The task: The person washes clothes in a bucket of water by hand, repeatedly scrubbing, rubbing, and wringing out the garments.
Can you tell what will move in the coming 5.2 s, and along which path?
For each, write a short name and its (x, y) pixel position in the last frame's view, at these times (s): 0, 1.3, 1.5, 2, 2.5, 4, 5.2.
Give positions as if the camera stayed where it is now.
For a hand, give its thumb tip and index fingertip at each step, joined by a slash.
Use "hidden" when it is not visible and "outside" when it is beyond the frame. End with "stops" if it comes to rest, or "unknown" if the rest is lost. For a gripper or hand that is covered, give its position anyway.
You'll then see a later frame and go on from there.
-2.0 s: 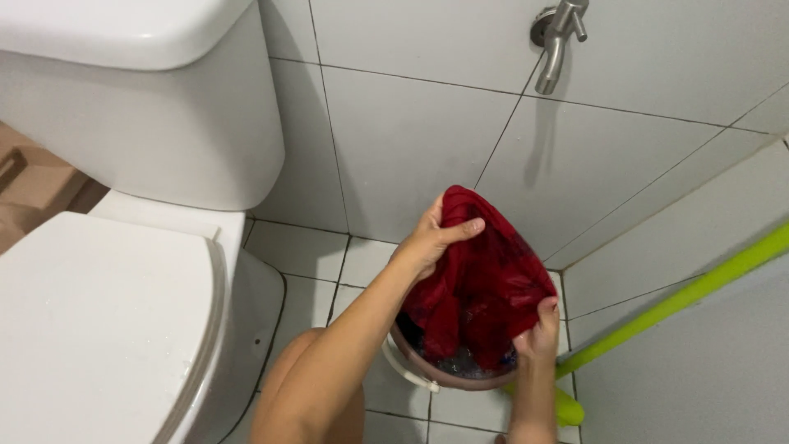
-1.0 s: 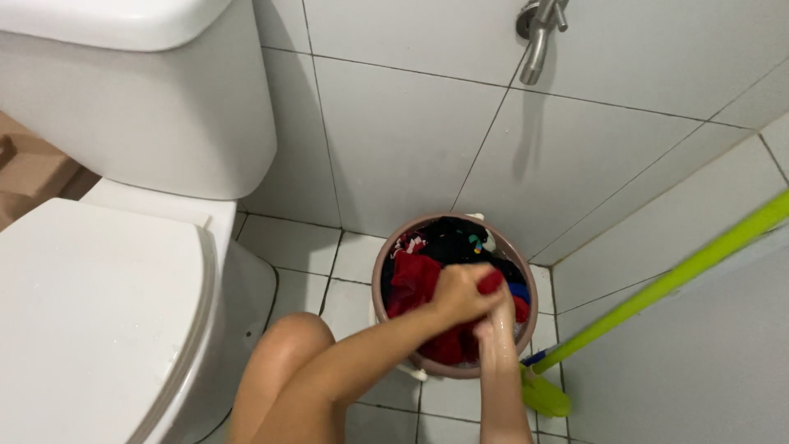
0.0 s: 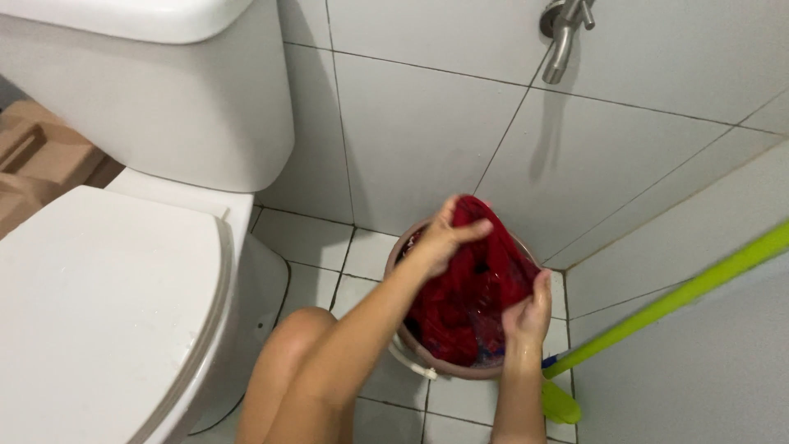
red garment: (472, 284) (463, 303) (472, 301) (438, 295) (471, 304) (475, 315) (455, 275)
left hand: (489, 224)/(480, 199) (497, 258)/(491, 257) (508, 244)/(510, 235) (518, 309)/(508, 304) (462, 267)/(457, 239) (495, 301)/(494, 280) (415, 169)/(422, 178)
right hand: (542, 269)/(524, 257) (493, 287)/(493, 279) (536, 275)/(518, 266) (511, 284)/(498, 276) (534, 253)/(521, 245) (525, 279)/(510, 272) (497, 297)/(504, 286)

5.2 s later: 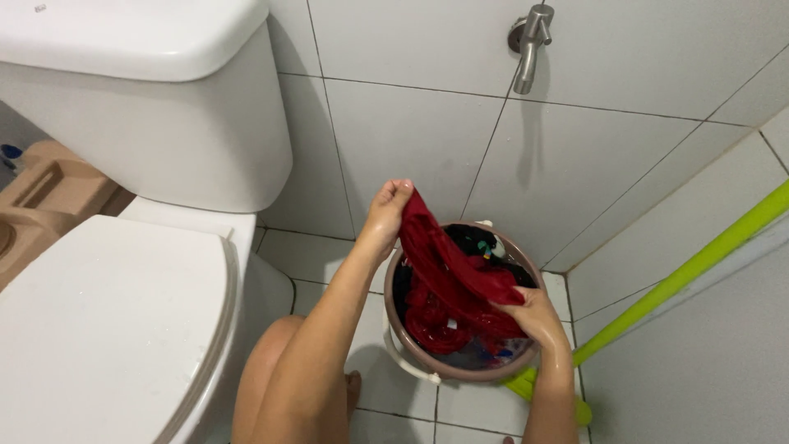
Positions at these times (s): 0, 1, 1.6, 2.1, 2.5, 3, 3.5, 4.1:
red garment: (452, 279) (489, 257) (455, 287) (458, 277) (453, 299) (465, 280) (458, 300) (456, 301)
left hand: (407, 181)/(415, 189) (469, 210)/(474, 193) (479, 262)/(482, 241) (479, 273)/(481, 254) (480, 274)/(482, 256) (493, 264)/(491, 247) (493, 285)/(492, 269) (492, 298)/(488, 283)
right hand: (494, 298)/(501, 288) (532, 272)/(528, 270) (454, 349)/(452, 321) (479, 279)/(493, 257) (481, 291)/(476, 291) (451, 318)/(458, 332) (471, 274)/(479, 266) (494, 287)/(481, 290)

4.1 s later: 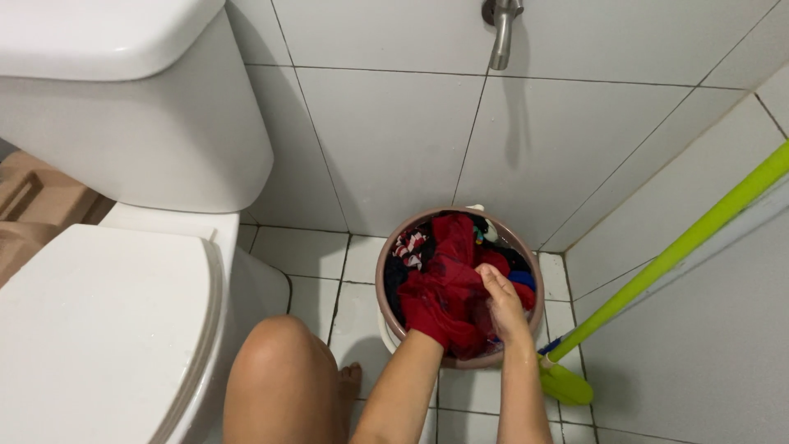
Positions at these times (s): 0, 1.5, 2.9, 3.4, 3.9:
red garment: (448, 286) (448, 259) (454, 267) (481, 281) (476, 260)
left hand: (483, 282)/(479, 266) (480, 245)/(468, 238) (372, 169)/(369, 144) (431, 230)/(434, 209) (457, 249)/(453, 235)
right hand: (486, 269)/(474, 273) (443, 317)/(448, 271) (468, 294)/(468, 288) (472, 295)/(484, 283) (538, 211)/(526, 192)

